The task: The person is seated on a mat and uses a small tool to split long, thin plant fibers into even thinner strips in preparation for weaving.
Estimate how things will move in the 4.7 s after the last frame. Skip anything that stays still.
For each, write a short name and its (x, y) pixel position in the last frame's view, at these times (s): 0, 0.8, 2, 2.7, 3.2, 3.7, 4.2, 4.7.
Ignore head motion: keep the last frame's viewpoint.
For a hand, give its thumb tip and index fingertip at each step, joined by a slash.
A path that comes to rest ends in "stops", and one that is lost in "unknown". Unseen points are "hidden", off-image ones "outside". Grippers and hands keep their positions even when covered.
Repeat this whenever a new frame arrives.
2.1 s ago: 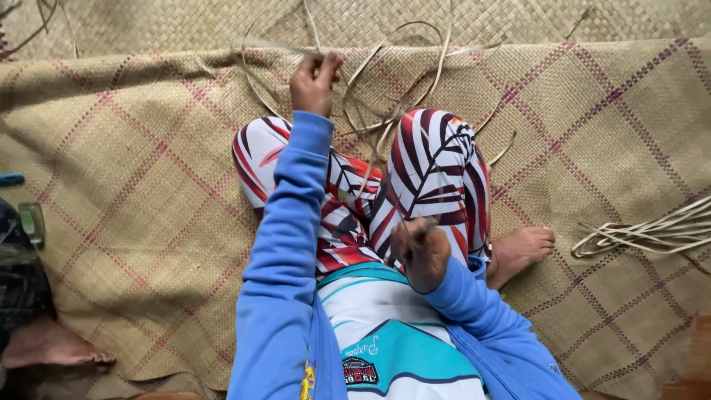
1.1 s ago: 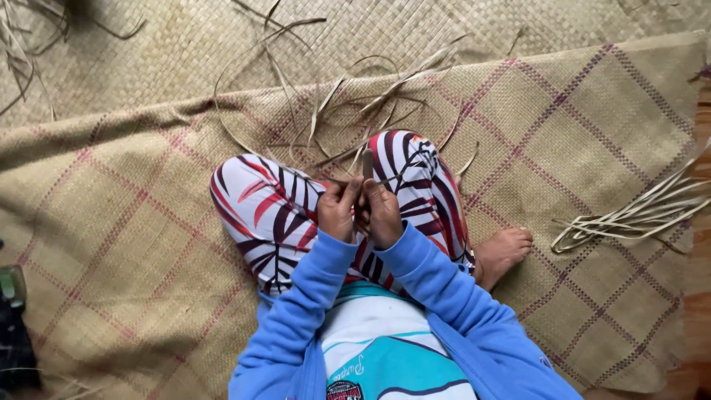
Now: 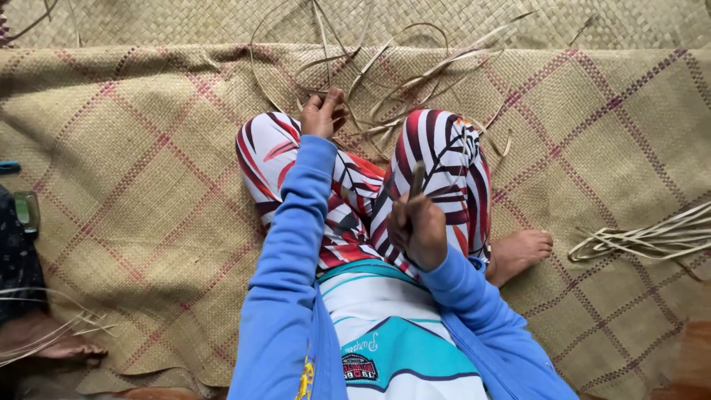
small flat bamboo splitting tool: (417, 186) (409, 153) (413, 152) (388, 204) (425, 153) (411, 162) (398, 194) (418, 148)
long thin pale plant fiber strip: (361, 131) (358, 158) (369, 162) (368, 133) (373, 157) (370, 146) (369, 133) (381, 166)
left hand: (336, 90)/(342, 97) (396, 156)/(397, 168) (398, 168)/(400, 164) (367, 115)/(368, 122) (367, 164)/(402, 149) (398, 160)/(400, 158) (361, 108)/(361, 113) (402, 173)/(403, 160)
right hand: (416, 194)/(406, 221) (416, 165)/(398, 190) (419, 163)/(402, 193) (391, 204)/(380, 232) (432, 164)/(409, 190) (414, 174)/(395, 197) (403, 196)/(391, 223) (422, 159)/(405, 189)

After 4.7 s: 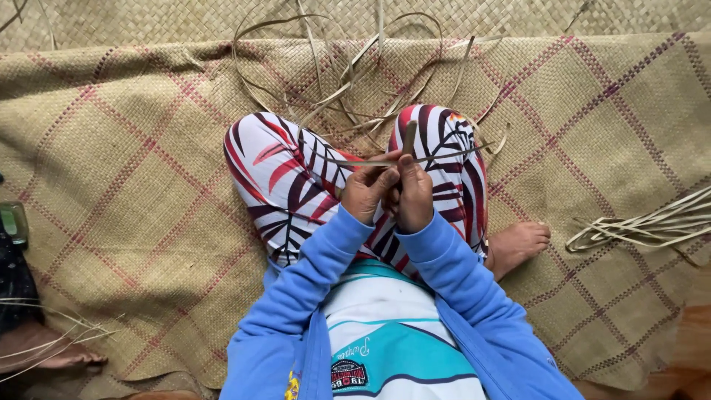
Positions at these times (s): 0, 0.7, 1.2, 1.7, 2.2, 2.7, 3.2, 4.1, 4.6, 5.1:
small flat bamboo splitting tool: (409, 143) (393, 168) (393, 317) (394, 164) (481, 158) (434, 141) (427, 135) (450, 143) (430, 153) (433, 154)
long thin pale plant fiber strip: (372, 163) (344, 136) (325, 104) (367, 145) (401, 146) (405, 152) (392, 149) (472, 157) (420, 164) (419, 165)
left hand: (394, 169)/(395, 155) (375, 132)/(377, 137) (352, 102)/(351, 108) (375, 140)/(379, 149) (362, 136)/(362, 141) (388, 145)/(385, 154) (402, 146)/(397, 154) (420, 155)/(415, 160) (407, 155)/(407, 165) (408, 153)/(406, 161)
right hand: (413, 155)/(397, 186) (397, 179)/(382, 207) (395, 301)/(389, 307) (399, 174)/(390, 198) (484, 142)/(474, 176) (448, 140)/(438, 177) (443, 143)/(429, 175) (446, 158)/(443, 177) (429, 174)/(420, 190) (433, 170)/(425, 189)

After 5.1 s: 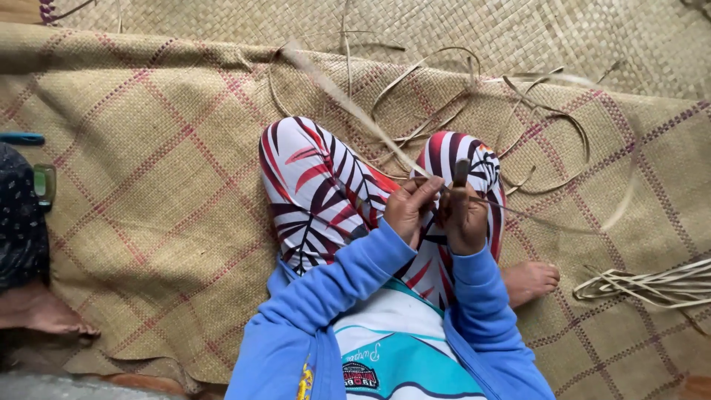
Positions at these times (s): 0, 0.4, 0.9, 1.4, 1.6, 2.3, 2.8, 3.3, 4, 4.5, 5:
small flat bamboo splitting tool: (460, 179) (521, 183) (470, 178) (482, 211) (422, 219) (439, 178) (441, 182) (440, 179) (421, 188) (423, 225) (459, 151)
long thin pale plant fiber strip: (444, 188) (438, 192) (433, 178) (431, 190) (329, 100) (468, 176) (455, 177) (455, 183) (449, 207) (443, 179) (469, 181)
left hand: (435, 175)/(431, 182) (394, 150)/(393, 156) (403, 154)/(401, 159) (387, 146)/(382, 138) (339, 125)/(328, 118) (422, 193)/(420, 180) (422, 193)/(421, 183) (418, 188)/(421, 190) (406, 156)/(410, 163) (383, 115)/(385, 122) (417, 176)/(426, 170)
right hand: (459, 194)/(446, 211) (519, 213)/(493, 217) (478, 188)/(451, 212) (485, 229)/(463, 234) (432, 235)/(411, 230) (438, 197)/(428, 201) (439, 191)/(420, 215) (435, 184)/(419, 210) (421, 197)/(405, 223) (426, 225)/(408, 256) (460, 160)/(438, 188)

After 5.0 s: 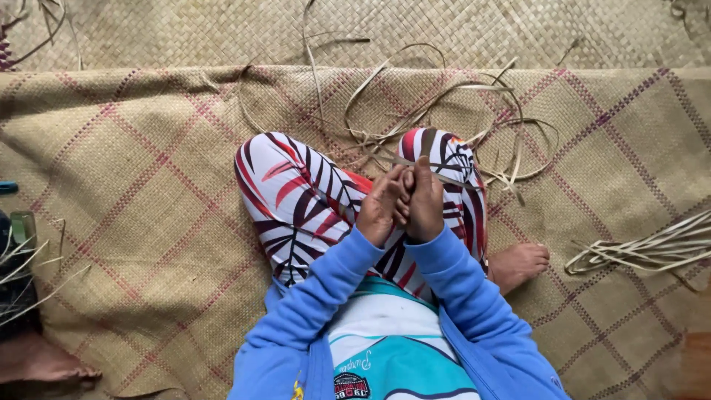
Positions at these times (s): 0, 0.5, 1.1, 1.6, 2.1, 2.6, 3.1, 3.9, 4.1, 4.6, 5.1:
small flat bamboo splitting tool: (425, 148) (391, 180) (425, 150) (404, 167) (413, 169) (403, 159) (393, 193) (413, 183) (499, 213) (442, 176) (439, 218)
long thin pale plant fiber strip: (442, 176) (425, 171) (448, 181) (431, 178) (439, 182) (434, 180) (428, 184) (440, 177) (428, 201) (437, 183) (419, 198)
left hand: (392, 177)/(401, 169) (383, 150)/(387, 157) (381, 171)/(402, 159) (395, 158)/(396, 161) (355, 133)/(375, 136) (389, 168)/(389, 178) (386, 149)/(390, 154) (384, 160)/(387, 162) (365, 150)/(369, 153) (389, 163)/(387, 166) (382, 157)/(385, 158)
right hand: (428, 157)/(411, 187) (392, 191)/(381, 221) (424, 162)/(410, 194) (405, 177)/(392, 206) (417, 181)/(403, 215) (407, 168)/(397, 200) (398, 206)/(383, 229) (423, 194)/(403, 225) (481, 243)/(452, 242) (455, 189)/(436, 215) (458, 226)/(439, 244)

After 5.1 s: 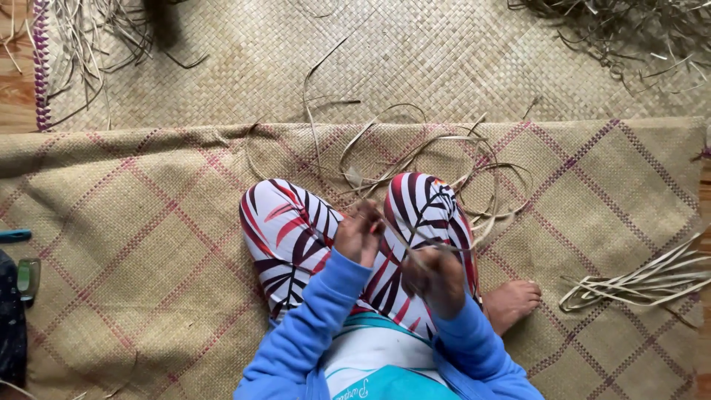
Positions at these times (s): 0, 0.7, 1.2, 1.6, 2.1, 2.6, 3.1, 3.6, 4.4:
small flat bamboo splitting tool: (420, 253) (423, 219) (427, 201) (401, 203) (370, 192) (373, 203) (431, 189) (388, 183) (410, 198)
long thin pale plant fiber strip: (402, 238) (388, 232) (395, 220) (387, 220) (388, 210) (399, 213) (370, 181) (409, 196) (433, 216)
left hand: (369, 204)/(371, 206) (359, 203)/(360, 206) (372, 220)/(378, 208) (385, 220)/(380, 218) (363, 195)/(369, 202) (362, 170)/(365, 178) (342, 151)/(355, 159) (378, 196)/(379, 197) (337, 166)/(354, 166)
right hand: (436, 259)/(422, 279) (427, 227)/(414, 258) (430, 210)/(416, 239) (404, 213)/(393, 242) (373, 201)/(368, 235) (376, 210)/(371, 241) (437, 201)/(412, 226) (396, 188)/(384, 218) (410, 205)/(396, 237)

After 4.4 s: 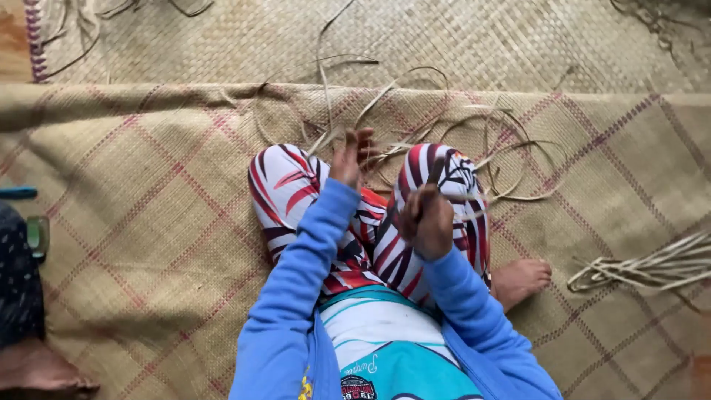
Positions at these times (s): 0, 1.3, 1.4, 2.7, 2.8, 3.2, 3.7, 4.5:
small flat bamboo splitting tool: (433, 178) (366, 353) (370, 338) (502, 186) (506, 188) (517, 161) (501, 159) (474, 184)
long thin pale plant fiber strip: (455, 197) (367, 144) (365, 148) (436, 117) (441, 95) (428, 101) (425, 107) (421, 131)
left hand: (352, 135)/(371, 135) (355, 125)/(356, 130) (350, 127)/(354, 134) (392, 68)/(392, 82) (390, 27)/(398, 42) (416, 149)/(413, 138) (429, 172)/(426, 169) (419, 154)/(417, 155)
right hand: (432, 186)/(415, 219) (378, 333)/(374, 338) (380, 340)/(370, 342) (494, 196)/(495, 200) (496, 196)/(497, 200) (508, 174)/(506, 180) (490, 173)/(495, 178) (455, 197)/(457, 199)

